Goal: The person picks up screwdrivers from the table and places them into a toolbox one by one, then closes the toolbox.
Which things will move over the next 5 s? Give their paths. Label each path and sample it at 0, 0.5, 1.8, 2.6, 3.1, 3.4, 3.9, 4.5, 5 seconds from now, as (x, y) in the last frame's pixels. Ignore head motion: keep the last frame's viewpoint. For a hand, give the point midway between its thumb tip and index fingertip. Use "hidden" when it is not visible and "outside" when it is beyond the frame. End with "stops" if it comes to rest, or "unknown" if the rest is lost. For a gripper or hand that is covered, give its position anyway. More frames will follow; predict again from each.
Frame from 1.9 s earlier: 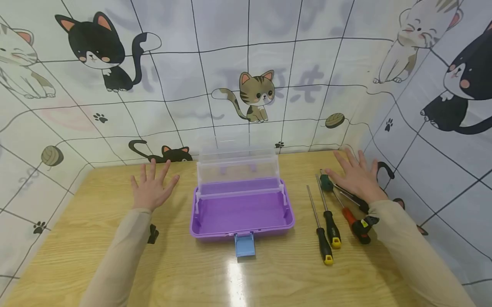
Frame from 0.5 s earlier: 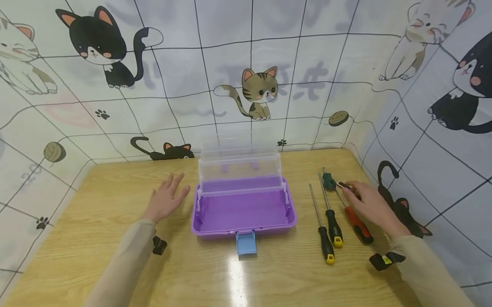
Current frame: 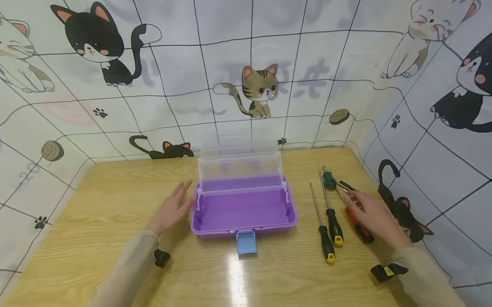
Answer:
red and black screwdriver: (350, 211) (349, 210) (351, 205) (352, 198) (349, 195) (346, 191) (336, 187) (323, 184) (322, 181)
left hand: (196, 189) (201, 196) (206, 202) (206, 203) stops
right hand: (349, 196) (351, 203) (356, 208) (357, 200) (356, 196) (353, 193) (343, 189) (331, 186) (329, 183)

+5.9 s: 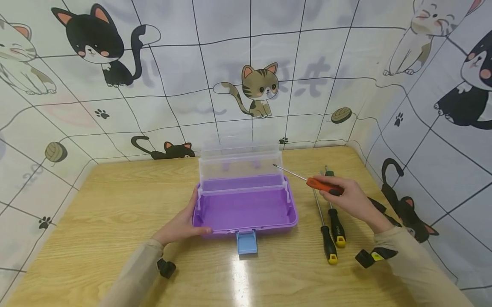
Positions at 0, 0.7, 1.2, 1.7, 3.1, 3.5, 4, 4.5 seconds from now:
red and black screwdriver: (312, 182) (298, 186) (293, 188) (285, 192) (265, 198) (258, 200) (252, 204) (248, 212)
right hand: (321, 186) (307, 189) (301, 190) (293, 193) (275, 200) (268, 203) (261, 205) (256, 212)

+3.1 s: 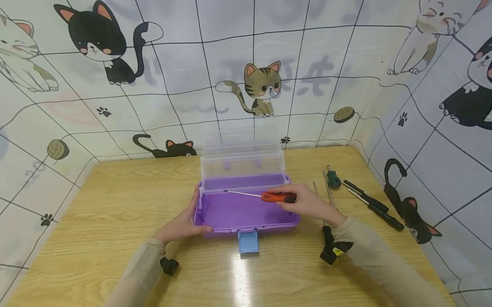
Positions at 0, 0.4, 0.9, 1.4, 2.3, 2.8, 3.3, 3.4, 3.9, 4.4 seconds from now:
red and black screwdriver: (267, 197) (261, 200) (254, 203) (250, 211) (251, 216) (251, 224) stops
right hand: (277, 199) (270, 202) (263, 204) (257, 212) (258, 216) (261, 207) (276, 204) (280, 203) (295, 201) (310, 200)

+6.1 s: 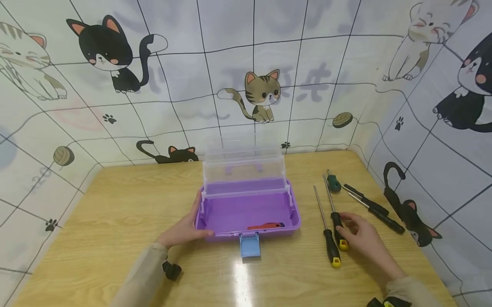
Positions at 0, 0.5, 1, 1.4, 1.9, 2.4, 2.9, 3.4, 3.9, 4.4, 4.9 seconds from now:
black and yellow screwdriver: (336, 217) (333, 214) (332, 211) (333, 210) (333, 205) (333, 198) (333, 194) (337, 191) (337, 187) (336, 184) (333, 182)
right hand: (341, 220) (338, 220) (337, 218) (339, 217) (341, 212) (341, 205) (342, 201) (345, 198) (344, 195) (343, 191) (342, 189)

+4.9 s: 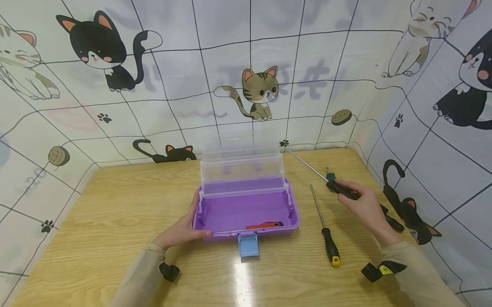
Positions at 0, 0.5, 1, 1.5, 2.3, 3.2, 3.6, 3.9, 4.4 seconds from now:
black and yellow screwdriver: (331, 185) (329, 182) (324, 182) (317, 184) (307, 189) (297, 197) (294, 199) (291, 201) (286, 203)
right hand: (341, 187) (338, 184) (333, 184) (326, 186) (315, 191) (306, 198) (302, 201) (300, 202) (295, 204)

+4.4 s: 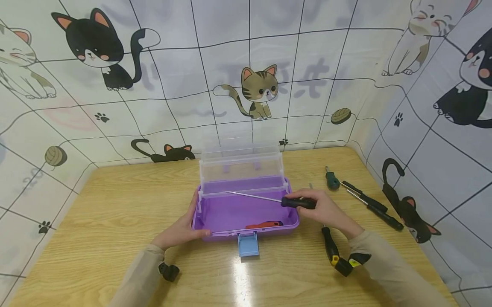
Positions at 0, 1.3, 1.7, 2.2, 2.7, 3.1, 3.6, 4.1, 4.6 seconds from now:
black and yellow screwdriver: (286, 202) (269, 204) (266, 205) (262, 207) (261, 208) (258, 212) (259, 217) stops
right hand: (295, 203) (278, 206) (275, 207) (271, 208) (269, 209) (266, 212) (267, 210) (274, 206) (287, 201)

